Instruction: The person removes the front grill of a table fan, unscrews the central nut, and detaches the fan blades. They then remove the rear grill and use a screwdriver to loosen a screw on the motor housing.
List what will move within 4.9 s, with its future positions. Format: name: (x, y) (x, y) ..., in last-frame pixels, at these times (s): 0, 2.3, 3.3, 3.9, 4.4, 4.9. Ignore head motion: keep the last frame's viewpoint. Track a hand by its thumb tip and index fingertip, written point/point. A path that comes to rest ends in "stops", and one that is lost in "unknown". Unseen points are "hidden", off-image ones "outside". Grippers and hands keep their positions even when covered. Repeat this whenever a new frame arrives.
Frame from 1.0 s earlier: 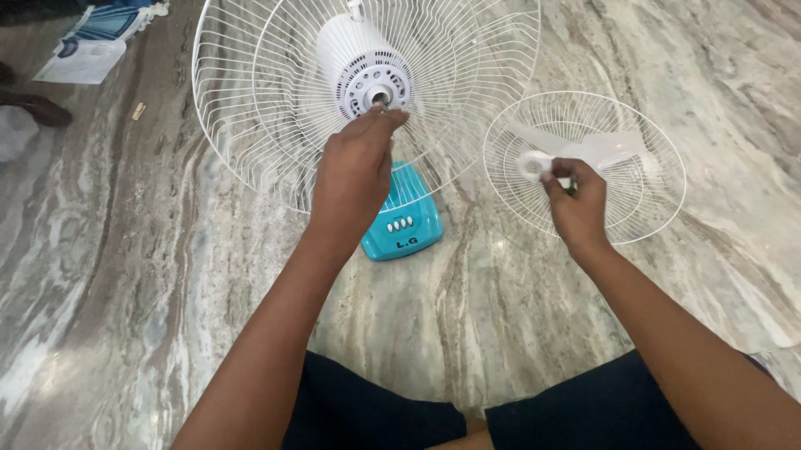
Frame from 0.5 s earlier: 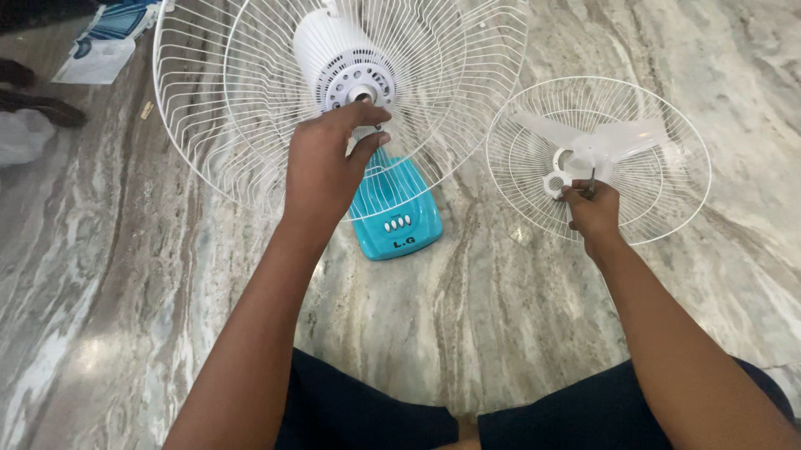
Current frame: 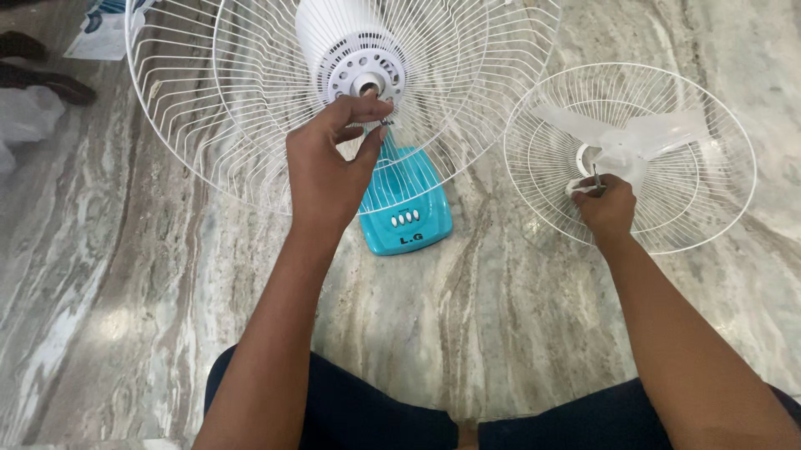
white wire rear grill with perforated hub: (363, 80) hidden (465, 313) (552, 231) (579, 158) (594, 144)
white wire front grill: (630, 157) (630, 157) (649, 139) (684, 112) (622, 127) (605, 137)
translucent fan blades: (621, 146) (621, 146) (650, 135) (687, 113) (621, 124) (597, 132)
small white plastic cap nut: (579, 188) hidden (588, 152) (615, 122) (561, 149) (542, 153)
green-handled screwdriver: (597, 183) (548, 167) (610, 194) (626, 174) (558, 204) (537, 213)
right hand: (574, 197)/(585, 187) (517, 168)/(509, 161) (601, 199)/(608, 194) (630, 178)/(630, 172) (573, 203)/(568, 203) (551, 218)/(547, 217)

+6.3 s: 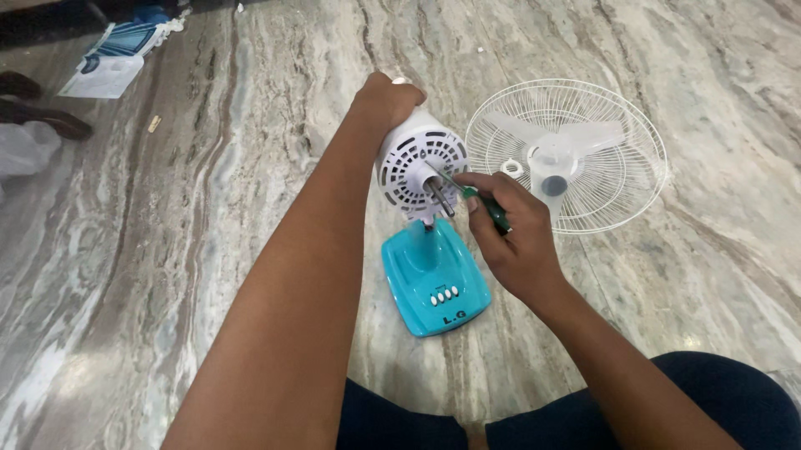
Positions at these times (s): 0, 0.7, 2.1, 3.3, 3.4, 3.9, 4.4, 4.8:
table fan body with teal base: (427, 215) (427, 214) (411, 201) (415, 211) stops
green-handled screwdriver: (473, 195) (473, 186) (444, 171) (478, 186) (478, 187) (470, 182) (459, 179) (452, 175)
left hand: (419, 96)/(387, 87) (407, 93)/(384, 87) (408, 71)/(415, 73) (393, 83)/(382, 74) (393, 85)/(382, 74) (389, 87)/(379, 74) stops
right hand: (470, 201)/(458, 177) (466, 192)/(453, 166) (446, 184)/(428, 158) (470, 192)/(459, 171) (470, 193)/(459, 172) (473, 194)/(455, 170) (467, 197)/(456, 171) (458, 193)/(457, 173)

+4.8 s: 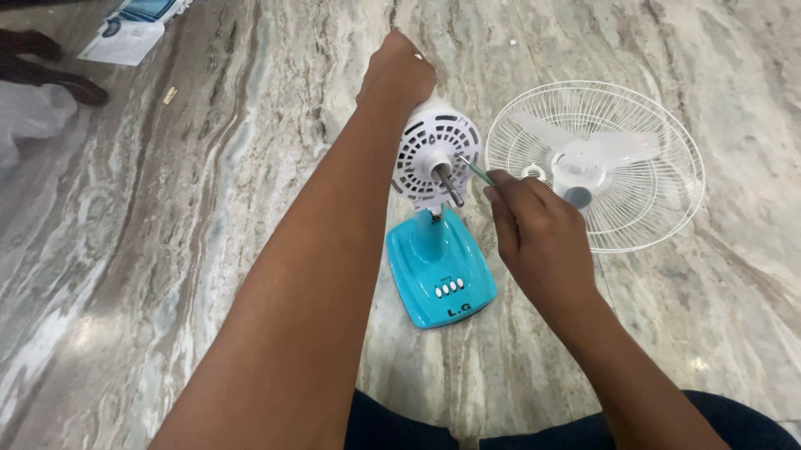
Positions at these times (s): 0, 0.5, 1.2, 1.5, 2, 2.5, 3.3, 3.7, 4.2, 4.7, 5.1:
green-handled screwdriver: (484, 176) (485, 171) (484, 174) (490, 179) (494, 184) (494, 178) (499, 176) (502, 178) (496, 165) (496, 163) (495, 169)
right hand: (489, 197)/(490, 175) (490, 192)/(492, 168) (492, 188)/(491, 174) (494, 185)/(492, 177) (489, 190)/(493, 177) (488, 185)/(496, 170) (494, 173)/(487, 174) (496, 185)/(502, 168) (506, 176)/(500, 156) (510, 178)/(502, 156) (496, 178)/(505, 170)

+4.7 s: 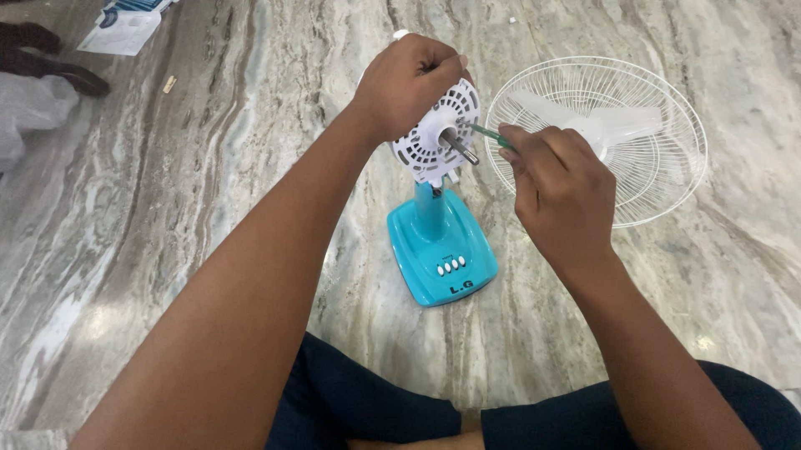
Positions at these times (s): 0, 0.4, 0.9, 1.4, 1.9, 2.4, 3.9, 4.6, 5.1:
green-handled screwdriver: (498, 139) (497, 146) (493, 137) (491, 138) (495, 144) (493, 147) (500, 144) (507, 156) (503, 152)
right hand: (512, 154)/(504, 132) (498, 155)/(507, 147) (518, 157)/(506, 139) (522, 154)/(508, 139) (503, 157)/(507, 142) (507, 150)/(517, 168) (512, 157)/(517, 148) (502, 167)/(513, 148) (498, 162)/(514, 150)

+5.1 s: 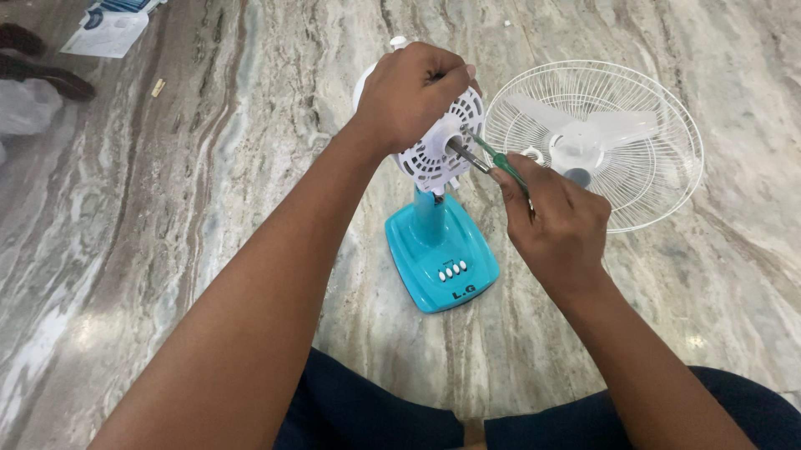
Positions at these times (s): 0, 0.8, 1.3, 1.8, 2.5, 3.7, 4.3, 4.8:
right hand: (497, 172)/(513, 159) (506, 162)/(513, 162) (491, 173)/(505, 154) (497, 177)/(505, 161) (497, 174)/(509, 167) (503, 160)/(497, 159) (512, 170)/(507, 149) (498, 172)/(493, 149)

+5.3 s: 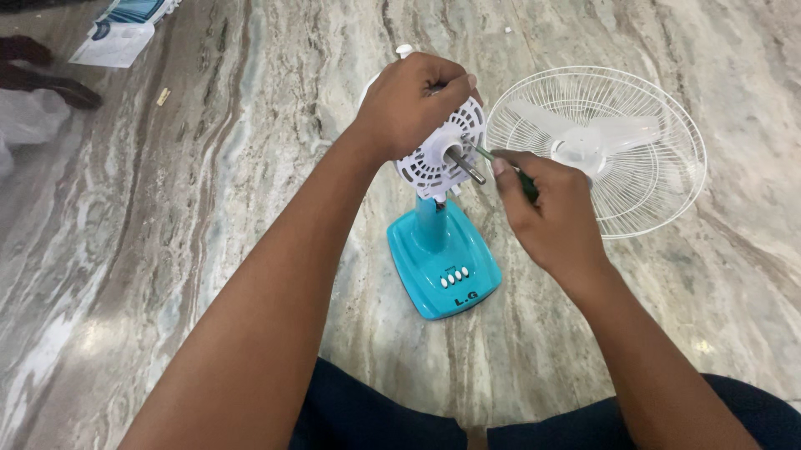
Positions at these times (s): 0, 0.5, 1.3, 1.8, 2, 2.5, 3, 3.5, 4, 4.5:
green-handled screwdriver: (503, 166) (497, 162) (494, 168) (503, 167) (503, 169) (502, 168) (488, 154) (486, 150) (495, 159) (487, 154)
right hand: (500, 170)/(495, 159) (499, 169)/(495, 155) (489, 174)/(486, 153) (492, 162)/(489, 150) (493, 162)/(489, 152) (494, 162)/(488, 152) (495, 168)/(491, 150) (505, 173)/(486, 145) (500, 176)/(482, 142) (493, 161)/(493, 156)

